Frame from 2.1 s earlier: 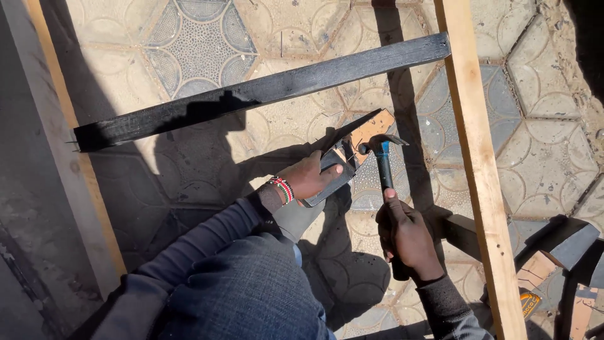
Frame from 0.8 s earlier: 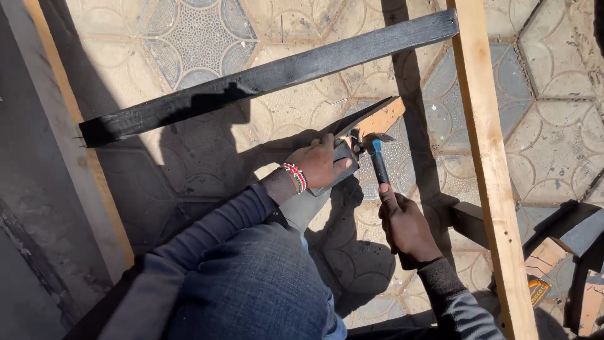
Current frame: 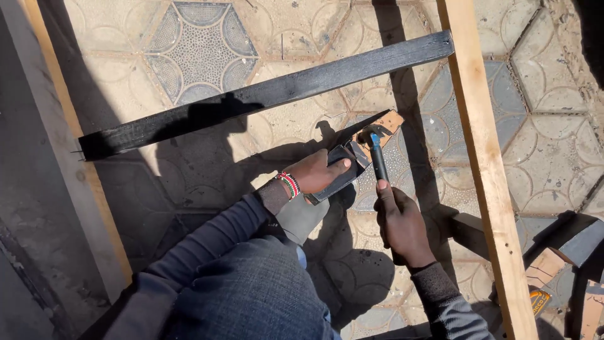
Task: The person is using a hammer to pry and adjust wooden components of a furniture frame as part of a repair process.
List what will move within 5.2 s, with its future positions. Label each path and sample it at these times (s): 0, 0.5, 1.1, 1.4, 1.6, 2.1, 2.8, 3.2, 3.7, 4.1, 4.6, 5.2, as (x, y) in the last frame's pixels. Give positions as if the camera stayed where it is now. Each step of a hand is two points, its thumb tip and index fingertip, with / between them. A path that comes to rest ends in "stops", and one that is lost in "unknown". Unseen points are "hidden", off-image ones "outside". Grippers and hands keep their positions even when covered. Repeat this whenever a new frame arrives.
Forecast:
claw hammer with black and blue handle: (381, 177) (414, 159) (465, 159) (427, 140) (446, 133) (435, 162) (392, 205) (410, 215) (435, 245) (435, 236) (413, 224) (402, 285)
tapered black and bare wood furniture leg with nails: (356, 153) (356, 159) (360, 154) (360, 145) (362, 146) (359, 150) (343, 209) (350, 223) (352, 278) (356, 286) (349, 284) (347, 274)
left hand: (350, 165)/(330, 169) (341, 169)/(344, 162) (335, 171)/(353, 161) (328, 170)/(342, 164) (331, 174)/(344, 161) (347, 167)/(324, 149) (329, 209)/(323, 194) (334, 220)/(334, 209) (328, 270)/(322, 259) (328, 284)/(328, 269) (323, 279)/(335, 251) (335, 265)/(319, 260)
right hand: (393, 177)/(383, 212) (418, 168)/(402, 202) (436, 176)/(414, 204) (430, 162)/(405, 202) (431, 159)/(404, 195) (410, 174)/(414, 169) (372, 195)/(373, 206) (391, 216)/(397, 214) (392, 251)/(406, 233) (399, 264)/(408, 235) (381, 242)/(384, 222) (389, 297)/(409, 297)

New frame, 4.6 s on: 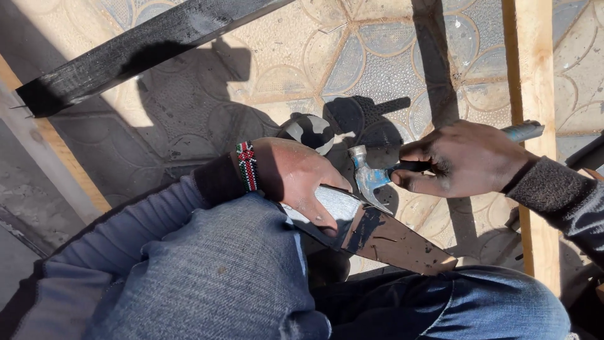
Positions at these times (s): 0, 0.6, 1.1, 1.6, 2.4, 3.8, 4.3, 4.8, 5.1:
claw hammer with black and blue handle: (439, 159) (427, 229) (390, 239) (449, 212) (413, 157) outside (455, 163) (443, 154) (435, 141)
tapered black and bare wood furniture leg with nails: (365, 232) (363, 222) (364, 221) (368, 214) (380, 106) (393, 91) (387, 101) (386, 102) (395, 90)
left hand: (335, 230)/(347, 197) (349, 215)/(330, 208) (353, 210)/(324, 192) (345, 207)/(321, 188) (362, 128)/(324, 127) (338, 133)/(366, 124) (353, 132)/(344, 127) (362, 133)/(329, 118) (366, 129)/(328, 123)
right hand: (401, 183)/(403, 159) (412, 242)/(434, 241) (367, 237)/(381, 234) (430, 210)/(441, 189) (410, 185)/(423, 207) (541, 233)/(483, 234) (455, 193)/(440, 218) (446, 180)/(432, 217) (436, 174)/(436, 214)

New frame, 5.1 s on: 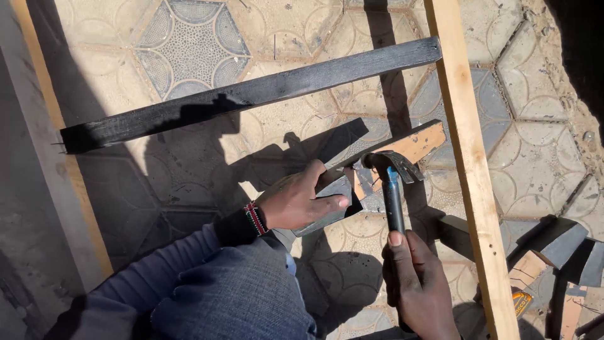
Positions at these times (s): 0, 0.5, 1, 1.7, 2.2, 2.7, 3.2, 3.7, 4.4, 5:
claw hammer with black and blue handle: (395, 219) (411, 231) (421, 248) (378, 230) (419, 230) (425, 233) (511, 258) (559, 297) (429, 235) (488, 329)
tapered black and bare wood furniture leg with nails: (366, 178) (374, 173) (359, 168) (359, 190) (361, 174) (350, 168) (347, 172) (354, 171) (353, 181) (342, 176)
left hand: (343, 205)/(314, 197) (344, 201)/(322, 188) (346, 200)/(321, 188) (341, 209)/(317, 190) (335, 203)/(311, 186) (329, 201)/(304, 185) (328, 199)/(304, 188) (325, 203)/(307, 186) (328, 204)/(317, 197) (326, 192)/(301, 197)
right hand: (397, 245)/(399, 280) (406, 267)/(405, 283) (406, 266)/(394, 282) (379, 244)/(388, 269) (418, 256)/(407, 282) (425, 258)/(411, 294) (483, 279)/(447, 300) (491, 318)/(440, 306) (423, 255)/(412, 281) (438, 321)/(424, 302)

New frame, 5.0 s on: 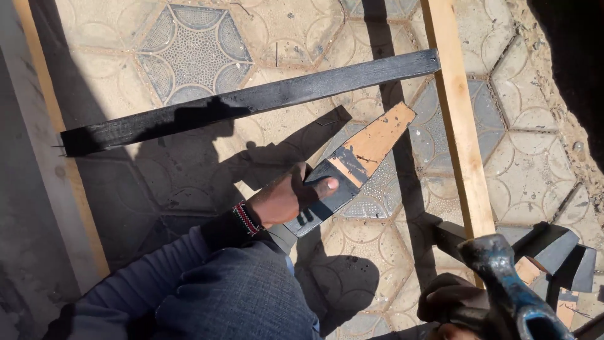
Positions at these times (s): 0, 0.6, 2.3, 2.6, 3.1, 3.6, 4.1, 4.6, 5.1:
claw hammer with black and blue handle: (491, 316) (439, 227) (407, 250) (483, 276) (410, 229) (407, 235) (417, 230) (429, 234) (491, 237)
tapered black and bare wood furniture leg with nails: (348, 168) (356, 164) (351, 190) (351, 182) (358, 178) (340, 187) (346, 181) (346, 178) (347, 173)
left hand: (332, 184)/(306, 189) (338, 181)/(307, 185) (322, 212)/(325, 205) (319, 204)/(326, 194) (315, 196)/(321, 193) (325, 203)/(309, 196) (327, 196)/(298, 192) (325, 190)/(296, 189) (326, 196)/(296, 190)
right hand: (443, 309)/(428, 291) (434, 237)/(425, 268) (411, 264)/(411, 286) (436, 294)/(435, 290) (430, 265)/(430, 287) (411, 248)/(413, 276) (414, 243)/(419, 278) (423, 249)/(418, 280) (465, 259)/(439, 285)

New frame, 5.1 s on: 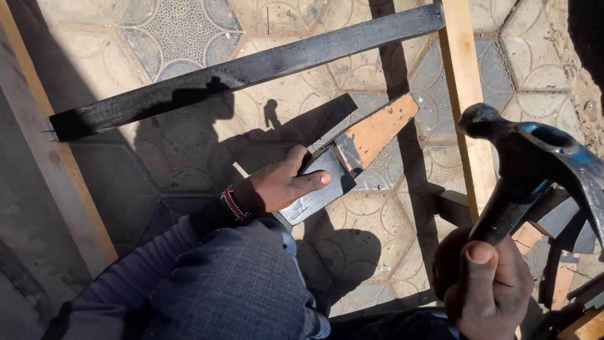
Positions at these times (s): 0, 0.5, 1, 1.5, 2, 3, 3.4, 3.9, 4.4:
claw hammer with black and blue handle: (498, 217) (457, 224) (399, 208) (392, 216) (412, 217) (466, 178) (493, 159) (408, 163) outside
tapered black and bare wood furniture leg with nails: (349, 156) (354, 161) (358, 149) (360, 165) (368, 177) (388, 164) (410, 173) (405, 190) (344, 144)
left hand: (328, 180)/(297, 174) (330, 180)/(311, 169) (327, 180)/(312, 168) (331, 183)/(321, 164) (330, 193)/(317, 180) (332, 203)/(326, 159) (336, 215)/(339, 177) (374, 220)/(368, 161) (323, 160)/(319, 137)
right hand: (472, 240)/(444, 267) (434, 236)/(421, 249) (404, 236)/(406, 260) (395, 234)/(405, 260) (421, 243)/(424, 265) (434, 181)/(422, 169) (454, 145)/(456, 166) (383, 170)/(390, 181) (575, 248)/(591, 240)

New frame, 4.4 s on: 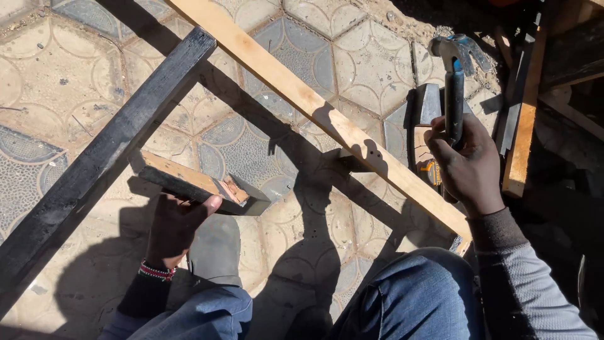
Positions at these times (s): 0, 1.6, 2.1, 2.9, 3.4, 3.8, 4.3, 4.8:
claw hammer with black and blue handle: (454, 113) (446, 160) (477, 179) (443, 165) (451, 166) (512, 174) (471, 142) (431, 182)
tapered black and bare wood furniture leg with nails: (203, 186) hidden hidden hidden hidden (26, 322) stops
tapered black and bare wood furniture leg with two bent nails: (426, 128) (426, 128) (433, 99) (284, 201) (268, 209) (289, 188) (267, 151) (232, 157)
left hand: (211, 205)/(198, 187) (67, 285)/(59, 259) (198, 205)/(194, 155) (246, 260)/(255, 219) (222, 260)/(232, 201) (264, 234)/(253, 210) (260, 191)/(263, 184) (232, 192)/(218, 173)
right hand: (427, 135)/(435, 120) (401, 166)/(412, 177) (476, 118)/(473, 111) (431, 169)/(440, 179) (450, 169)/(460, 175) (512, 144)/(512, 143) (440, 198)/(405, 206) (387, 205)/(357, 199)

